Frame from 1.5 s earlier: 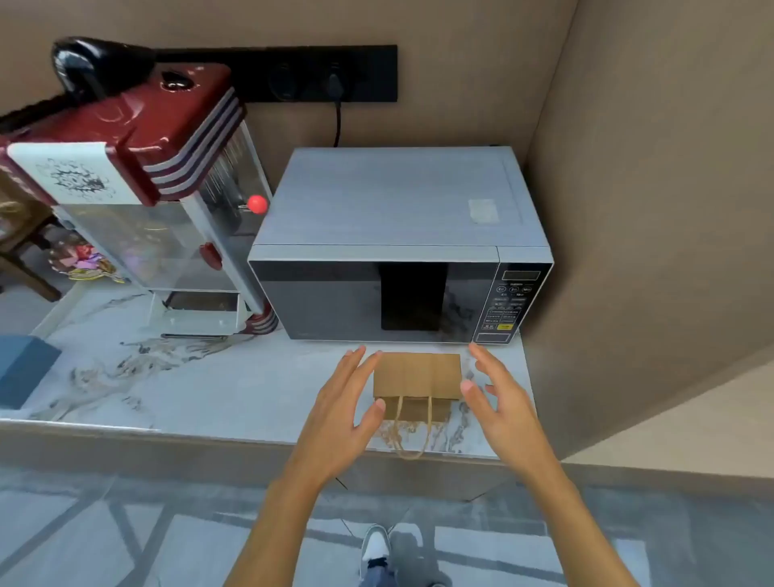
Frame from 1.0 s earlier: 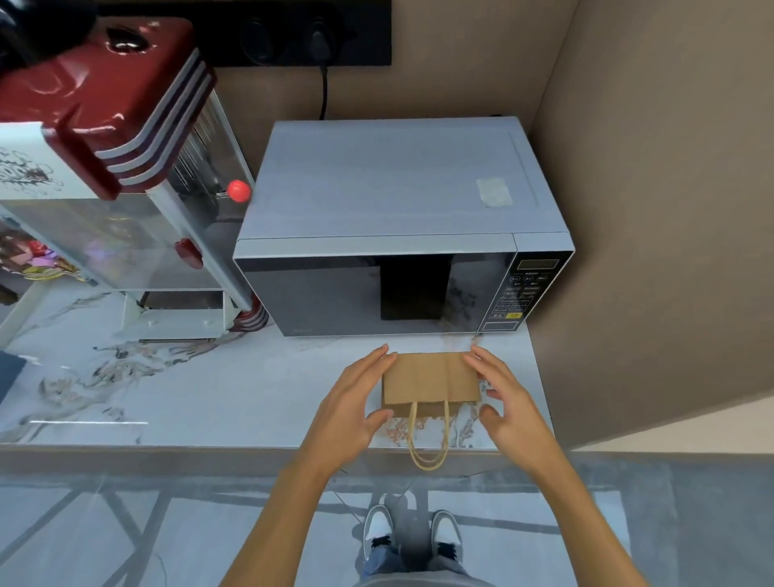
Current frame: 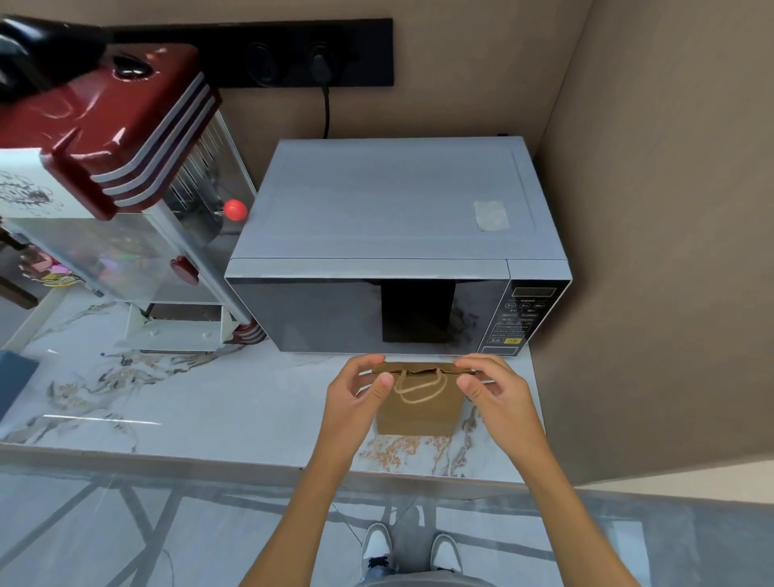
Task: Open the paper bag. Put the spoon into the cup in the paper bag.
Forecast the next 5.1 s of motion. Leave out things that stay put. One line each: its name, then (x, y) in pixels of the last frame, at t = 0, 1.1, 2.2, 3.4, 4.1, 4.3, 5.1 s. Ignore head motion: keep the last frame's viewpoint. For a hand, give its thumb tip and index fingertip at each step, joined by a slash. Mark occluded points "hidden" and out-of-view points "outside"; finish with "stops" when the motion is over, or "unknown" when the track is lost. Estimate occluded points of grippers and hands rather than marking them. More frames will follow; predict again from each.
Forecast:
left hand: (389, 371)/(386, 358) (405, 335)/(403, 338) (412, 377)/(405, 386) (350, 390)/(340, 404) (364, 399)/(346, 399) (372, 382)/(361, 358) (402, 383)/(393, 390)
right hand: (458, 377)/(452, 364) (424, 419)/(419, 366) (430, 363)/(452, 380) (485, 389)/(508, 402) (475, 376)/(509, 397) (477, 363)/(515, 388) (441, 362)/(444, 345)

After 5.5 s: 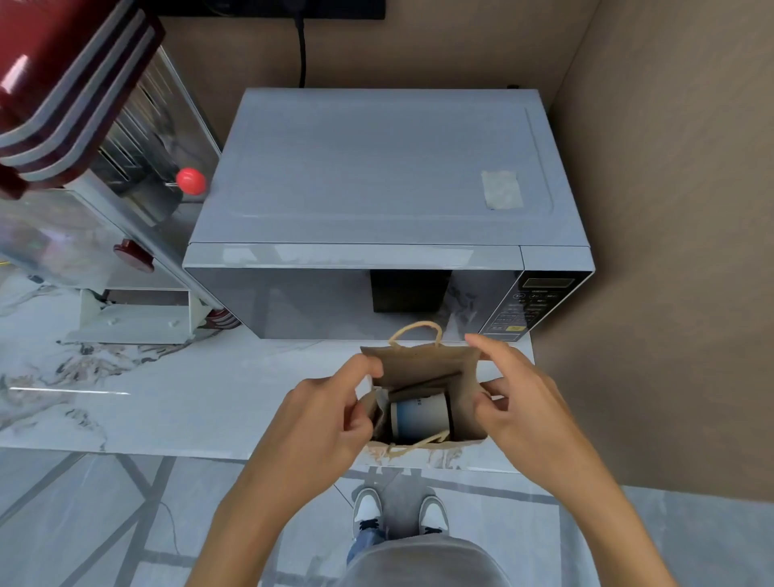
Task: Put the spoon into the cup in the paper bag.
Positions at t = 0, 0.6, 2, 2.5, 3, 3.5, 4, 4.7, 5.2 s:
brown paper bag with handles: (424, 398) (421, 410) (439, 398) (463, 420) (475, 425) (483, 429) (485, 422) (483, 420) (472, 416)
white and blue paper cup: (420, 418) (420, 418) (420, 418) (441, 434) (454, 430) (451, 432) (461, 452) (465, 467) (459, 468)
left hand: (361, 405)/(382, 376) (340, 404)/(363, 357) (389, 415)/(399, 346) (413, 424)/(421, 357) (422, 428)/(430, 359) (426, 436)/(445, 366) (421, 435)/(435, 364) (422, 437)/(440, 363) (410, 434)/(424, 363)
right hand: (476, 392)/(460, 336) (493, 400)/(462, 380) (478, 391)/(455, 364) (461, 405)/(482, 407) (466, 406)/(465, 390) (480, 409)/(452, 402) (492, 425)/(432, 406) (466, 425)/(417, 410) (463, 396)/(432, 390)

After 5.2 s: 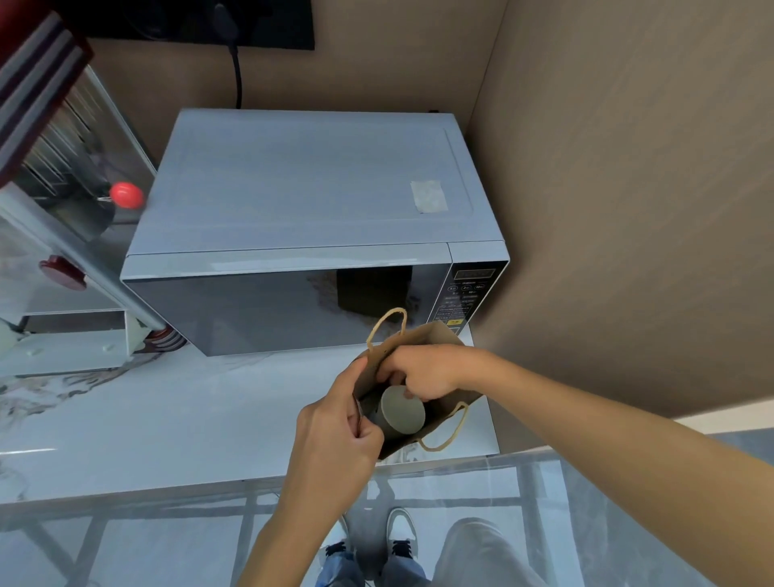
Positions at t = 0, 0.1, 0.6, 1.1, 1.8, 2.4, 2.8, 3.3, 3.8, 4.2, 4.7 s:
brown paper bag with handles: (418, 395) (417, 394) (414, 386) (402, 381) (414, 390) (417, 393) (410, 390) (421, 401) (421, 404) (413, 400) (410, 389)
thin dark spoon: hidden hidden hidden (400, 361) (395, 400) (391, 407) (376, 402) (383, 399) (404, 401) (402, 400) (398, 392)
left hand: (364, 420)/(372, 351) (364, 419)/(371, 349) (368, 415)/(375, 345) (365, 415)/(365, 345) (366, 418)/(374, 346) (368, 427)/(382, 346) (358, 429)/(373, 345) (368, 429)/(388, 343) (367, 433)/(382, 352) (360, 418)/(375, 360) (363, 415)/(374, 346)
right hand: (411, 383)/(384, 383) (416, 380)/(399, 380) (416, 376)/(404, 372) (451, 360)/(414, 347) (434, 377)/(419, 391) (413, 396)/(393, 392) (407, 397)/(389, 391) (409, 397)/(398, 391) (422, 384)/(404, 371) stops

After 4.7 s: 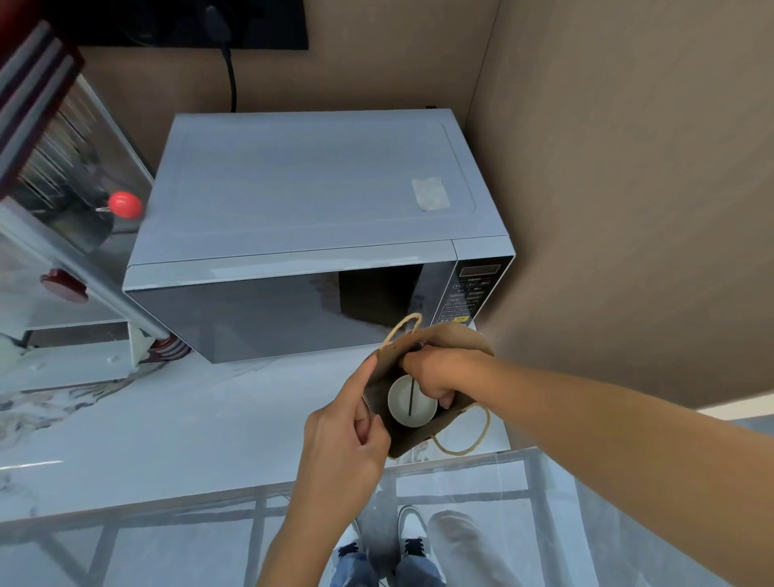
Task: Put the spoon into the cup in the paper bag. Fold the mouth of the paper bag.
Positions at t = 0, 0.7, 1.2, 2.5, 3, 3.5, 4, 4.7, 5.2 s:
brown paper bag with handles: (421, 390) (431, 386) (433, 385) (413, 370) (404, 378) (402, 385) (395, 394) (393, 399) (393, 385)
thin dark spoon: (411, 395) (416, 389) (423, 370) (423, 370) (423, 370) hidden hidden hidden hidden
left hand: (374, 417)/(383, 348) (382, 410)/(390, 345) (385, 407)/(388, 344) (372, 370)/(380, 324) (375, 432)/(348, 361) (370, 388)/(353, 357) (369, 379)/(362, 357) (355, 354)/(365, 363) (350, 351)/(369, 352)
right hand: (432, 383)/(415, 370) (444, 382)/(417, 367) (397, 397)/(410, 365) (467, 402)/(463, 374) (435, 429)/(442, 375) (437, 386)/(444, 352) (420, 381)/(420, 352) (422, 352)/(418, 350) (428, 341)/(425, 346)

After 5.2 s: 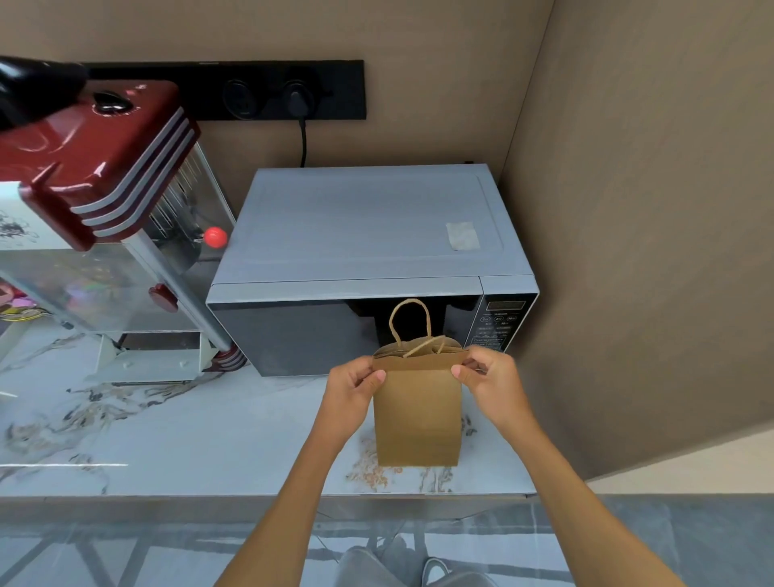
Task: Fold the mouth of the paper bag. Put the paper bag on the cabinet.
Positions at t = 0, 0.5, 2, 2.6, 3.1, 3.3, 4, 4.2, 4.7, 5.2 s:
brown paper bag with handles: (418, 407) (417, 402) (415, 406) (414, 407) (416, 409) (417, 410) (420, 428) (426, 457) (525, 540) outside
left hand: (381, 371)/(397, 373) (380, 376)/(397, 361) (382, 363)/(388, 365) (388, 383)/(388, 371) (399, 384)/(405, 377) (397, 386)/(405, 382) (405, 405)/(410, 404) (413, 429)/(417, 428) (510, 507)/(517, 501) outside
right hand: (454, 369)/(450, 372) (452, 384)/(446, 351) (453, 366)/(448, 365) (441, 389)/(443, 377) (434, 390)/(430, 380) (437, 390)/(433, 382) (444, 407)/(442, 403) (455, 438)/(458, 435) (560, 527)/(566, 532) outside

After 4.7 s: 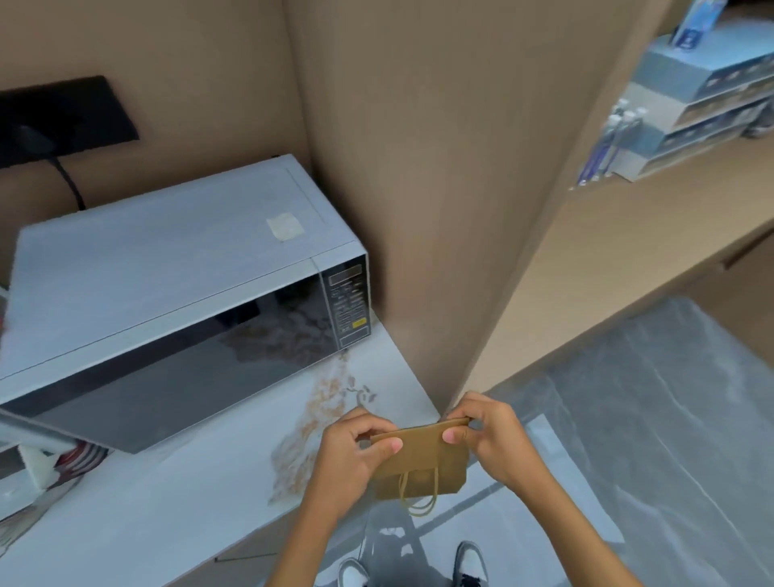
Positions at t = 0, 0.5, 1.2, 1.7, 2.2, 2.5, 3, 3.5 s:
brown paper bag with handles: (420, 460) (618, 430) (620, 291) (581, 241) (572, 220) (571, 218) (574, 216) (580, 216)
left hand: (399, 441)/(401, 433) (580, 415)/(595, 405) (591, 284)/(600, 281) (557, 241)/(561, 235) (550, 224)/(557, 215) (547, 223)/(554, 207) (549, 216)/(552, 203) (552, 214)/(553, 206)
right hand: (444, 434)/(446, 435) (634, 413)/(650, 413) (647, 278)/(643, 272) (598, 224)/(595, 217) (583, 206)/(580, 199) (584, 205)/(581, 199) (584, 204)/(579, 194) (586, 199)/(581, 190)

